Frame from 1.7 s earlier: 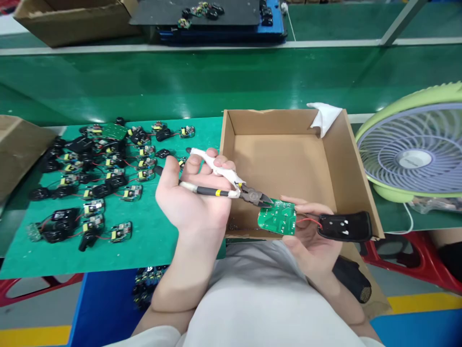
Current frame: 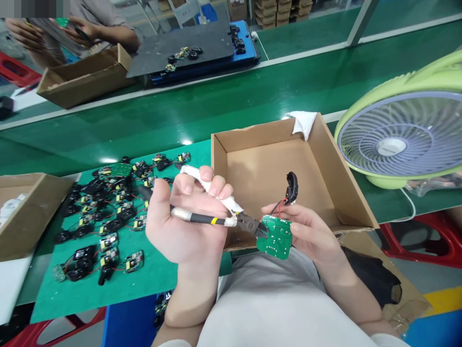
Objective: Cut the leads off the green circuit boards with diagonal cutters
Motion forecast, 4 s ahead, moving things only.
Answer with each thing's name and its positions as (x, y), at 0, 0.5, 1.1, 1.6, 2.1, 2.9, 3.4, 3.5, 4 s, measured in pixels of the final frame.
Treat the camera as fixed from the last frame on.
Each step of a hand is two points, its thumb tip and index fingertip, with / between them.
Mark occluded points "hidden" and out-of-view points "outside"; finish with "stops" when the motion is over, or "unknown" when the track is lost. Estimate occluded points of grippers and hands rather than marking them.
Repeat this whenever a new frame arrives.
diagonal cutters with taped handles: (219, 210) (217, 211) (217, 210) (212, 204) (215, 208) stops
left hand: (158, 172)/(186, 199) (153, 177)/(181, 206) (166, 178)/(184, 205) (152, 183)/(175, 200) (162, 186)/(179, 199) (162, 182)/(181, 201) (158, 179)/(182, 200) (151, 180)/(180, 201) (160, 178)/(184, 198)
right hand: (290, 227)/(267, 211) (291, 232)/(268, 210) (288, 237)/(269, 213) (287, 223)/(270, 206) (288, 220)/(271, 204) (291, 225)/(270, 207) stops

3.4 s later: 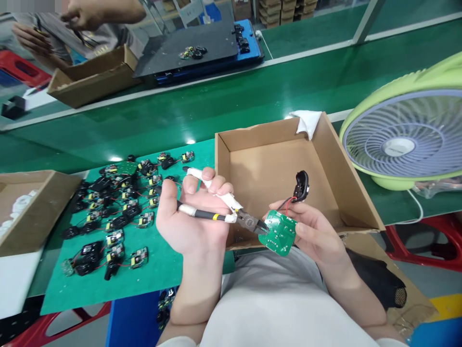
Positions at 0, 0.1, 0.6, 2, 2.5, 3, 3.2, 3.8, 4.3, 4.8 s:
diagonal cutters with taped handles: (220, 207) (220, 208) (221, 208) (227, 208) (228, 208) (228, 208) (228, 208) (229, 209) (227, 208) (242, 184)
green circuit board with wired black plug: (278, 232) (278, 233) (278, 233) (279, 235) (279, 234) (278, 233) (278, 233) (279, 232) (275, 231) (240, 244)
left hand: (163, 177)/(187, 198) (156, 178)/(185, 199) (165, 176)/(189, 196) (177, 176)/(197, 198) (178, 177)/(198, 201) (177, 179)/(197, 204) (177, 179)/(197, 203) (179, 177)/(198, 203) (172, 176)/(196, 203) (271, 152)/(265, 197)
right hand: (295, 225)/(272, 208) (295, 225)/(272, 208) (295, 228)/(272, 209) (296, 228)/(275, 208) (295, 225)/(279, 207) (294, 226)/(278, 207) (296, 225)/(278, 206) (296, 225)/(275, 207) (288, 222)/(269, 205) (305, 187)/(282, 152)

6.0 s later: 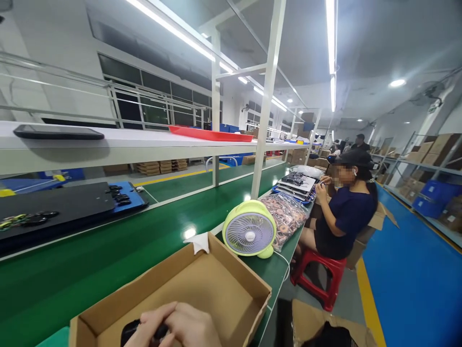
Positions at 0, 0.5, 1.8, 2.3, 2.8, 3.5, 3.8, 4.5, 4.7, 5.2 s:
green circuit board with wired black plug: hidden hidden outside (195, 293) (208, 302) (208, 312) stops

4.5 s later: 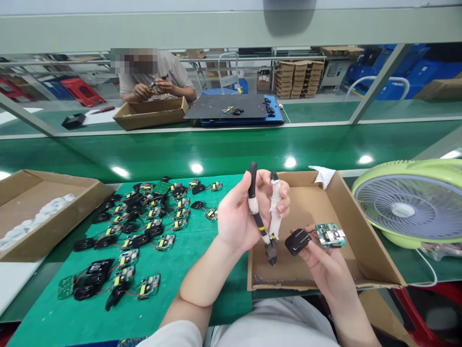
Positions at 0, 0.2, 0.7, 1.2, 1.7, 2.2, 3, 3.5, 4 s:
diagonal cutters with taped handles: (268, 225) (270, 227) (271, 227) (270, 223) (269, 221) (268, 218) (268, 224) (264, 219) (262, 213)
left hand: (256, 168)/(270, 185) (259, 170)/(272, 185) (269, 177)/(274, 190) (301, 207)/(273, 198) (288, 205)/(268, 196) (299, 208)/(273, 195) (268, 189)/(269, 190) (292, 199)/(264, 196) (285, 192)/(262, 197)

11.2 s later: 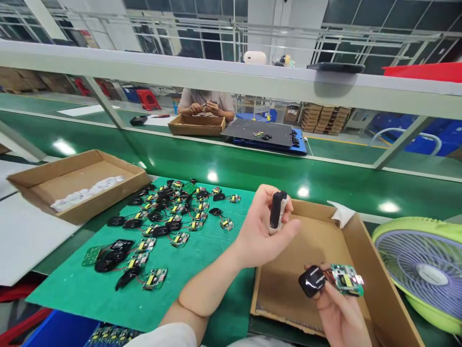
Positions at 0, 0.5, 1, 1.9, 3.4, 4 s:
diagonal cutters with taped handles: (277, 214) (271, 222) (273, 230) (271, 229) (262, 224) (265, 226)
green circuit board with wired black plug: (347, 280) (345, 275) (348, 278) (292, 290) (317, 294) (316, 294)
left hand: (303, 219)/(280, 208) (290, 223)/(275, 209) (258, 179)/(279, 194) (266, 189)/(272, 193) (255, 183)/(258, 186) (261, 188)/(262, 188)
right hand: (326, 280)/(325, 267) (327, 277)/(324, 267) (323, 280)/(322, 267) (295, 309)/(294, 273) (331, 297)/(304, 273) (332, 297)/(304, 270)

